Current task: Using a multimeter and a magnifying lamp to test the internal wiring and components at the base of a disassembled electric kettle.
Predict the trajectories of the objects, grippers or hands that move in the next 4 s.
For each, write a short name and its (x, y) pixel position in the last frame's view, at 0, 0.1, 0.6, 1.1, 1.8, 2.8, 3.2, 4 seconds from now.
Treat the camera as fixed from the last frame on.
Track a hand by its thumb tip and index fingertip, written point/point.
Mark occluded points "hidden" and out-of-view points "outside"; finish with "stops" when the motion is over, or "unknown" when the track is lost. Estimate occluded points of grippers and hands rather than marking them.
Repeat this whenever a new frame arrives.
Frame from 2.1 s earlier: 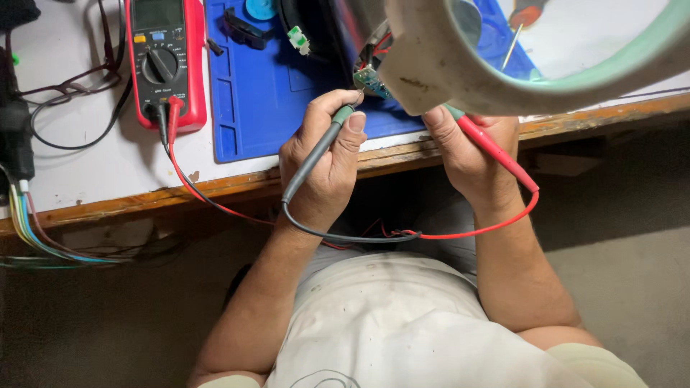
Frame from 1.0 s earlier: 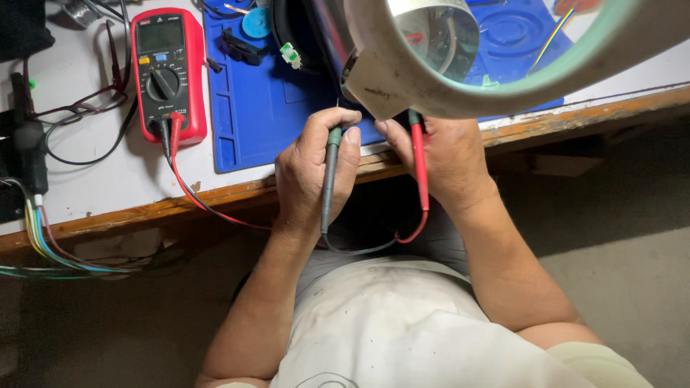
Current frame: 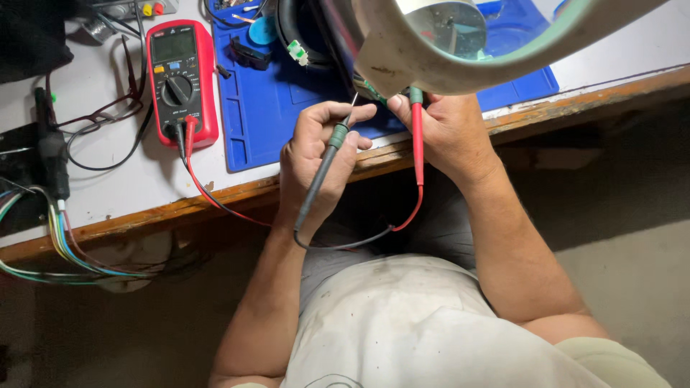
black multimeter probe: (321, 172) (305, 162) (292, 139) (297, 142) (290, 140) (288, 136) stops
red multimeter probe: (417, 136) (414, 137) (410, 140) (406, 142) (444, 148) (453, 146) (452, 141) (448, 141)
left hand: (357, 141)/(355, 115) (355, 136)/(354, 113) (351, 112)/(355, 102) (351, 114)/(353, 105) (344, 113)/(343, 107) (342, 113)/(344, 108) (344, 111)/(343, 104) (346, 108)/(345, 103)
right hand: (395, 106)/(396, 93) (393, 104)/(392, 92) (389, 105)/(384, 94) (385, 105)/(381, 94) (395, 113)/(384, 98) (395, 134)/(392, 110) (391, 127)/(387, 105) (389, 127)/(386, 106)

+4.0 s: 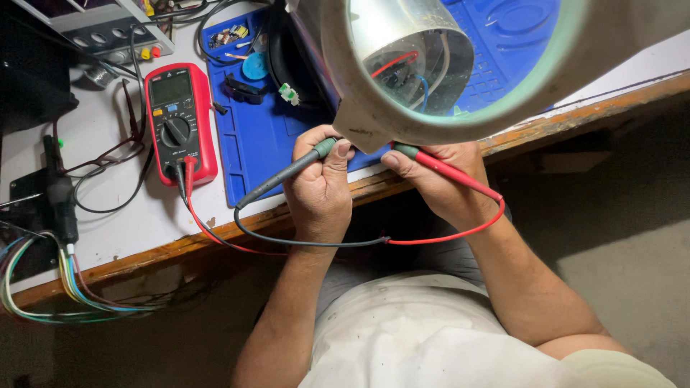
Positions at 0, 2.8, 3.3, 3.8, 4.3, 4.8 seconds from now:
black multimeter probe: (288, 171) (310, 167) (300, 174) (294, 176) (325, 167) (336, 166)
red multimeter probe: (446, 170) (449, 179) (453, 179) (454, 183) (458, 185) (462, 181)
left hand: (342, 144)/(342, 138) (355, 148)/(362, 140) (352, 150)/(354, 146) (349, 150)/(352, 147) (361, 156)/(360, 141) (365, 155)/(362, 142)
right hand: (387, 159)/(382, 138) (396, 168)/(387, 150) (391, 166)/(389, 150) (388, 168)/(387, 151) (396, 168)/(396, 151) (403, 163)/(408, 148)

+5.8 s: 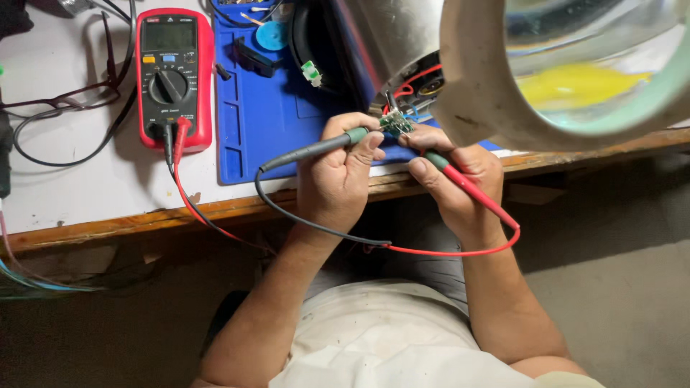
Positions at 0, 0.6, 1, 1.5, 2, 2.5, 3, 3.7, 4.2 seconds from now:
black multimeter probe: (315, 150) (310, 150) (325, 168) (334, 173) (313, 161) (327, 181) (304, 214) (324, 224) (314, 220)
red multimeter probe: (471, 189) (470, 198) (473, 203) (480, 204) (480, 199) (441, 215) (425, 237) (429, 254) (444, 226)
small green circuit board: (396, 125) (400, 133) (405, 138) (401, 136) (392, 136) (400, 133) (363, 163) (393, 147) (368, 161)
left hand: (379, 136)/(379, 130) (374, 143)/(375, 136) (384, 159)/(384, 148) (387, 167)/(387, 154) (367, 147)/(369, 135) (392, 142)/(367, 127) (370, 166)/(329, 155) (395, 153)/(356, 134) (383, 168)/(356, 157)
right hand: (410, 165)/(415, 148) (418, 178)/(415, 155) (422, 182)/(414, 159) (424, 177)/(416, 155) (440, 160)/(438, 141) (408, 178)/(414, 157) (399, 199)/(397, 193) (393, 221)/(398, 220) (410, 189)/(411, 188)

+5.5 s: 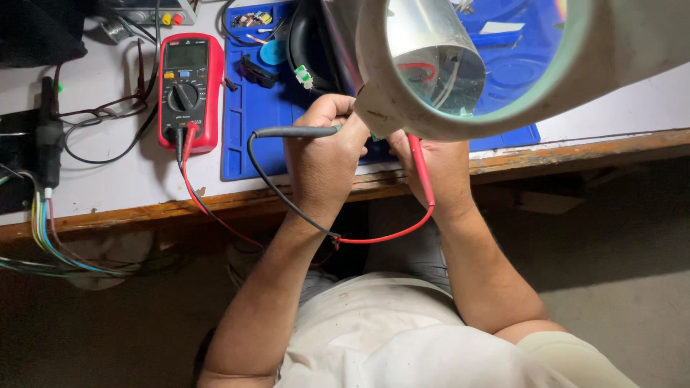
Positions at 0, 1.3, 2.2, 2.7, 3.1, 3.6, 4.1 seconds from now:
black multimeter probe: (299, 131) (296, 143) (283, 155) (312, 167) (307, 170) (295, 184) (293, 190)
red multimeter probe: (420, 165) (420, 166) (420, 190) (413, 211) (430, 202) (421, 204) (419, 208)
left hand: (369, 114)/(371, 121) (358, 127)/(363, 128) (352, 130)/(356, 130) (367, 140)/(355, 139) (358, 145)/(352, 142) (347, 163)/(335, 152) (347, 165)/(336, 156)
right hand: (383, 124)/(386, 116) (386, 132)/(384, 119) (392, 157)/(390, 143) (384, 172)/(386, 163) (402, 165)/(399, 157) (407, 168)/(398, 167) (407, 170)/(403, 177)

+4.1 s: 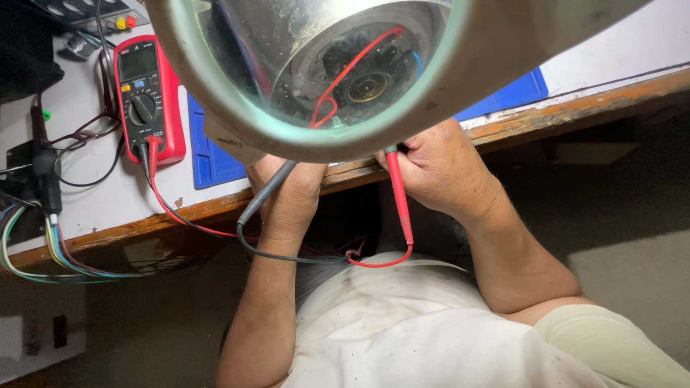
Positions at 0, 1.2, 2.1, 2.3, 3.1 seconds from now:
black multimeter probe: (271, 186) (317, 191) (336, 213) (341, 214) (334, 227)
red multimeter probe: (399, 194) (400, 185) (450, 148) (430, 136) (416, 141)
left hand: (326, 150)/(312, 143) (342, 140)/(326, 141) (337, 151)/(334, 137) (340, 152)/(339, 132) (333, 157)/(334, 154)
right hand: (382, 153)/(378, 161) (357, 137)/(355, 128) (373, 121)/(391, 105) (362, 119)/(370, 106) (366, 125)/(375, 114)

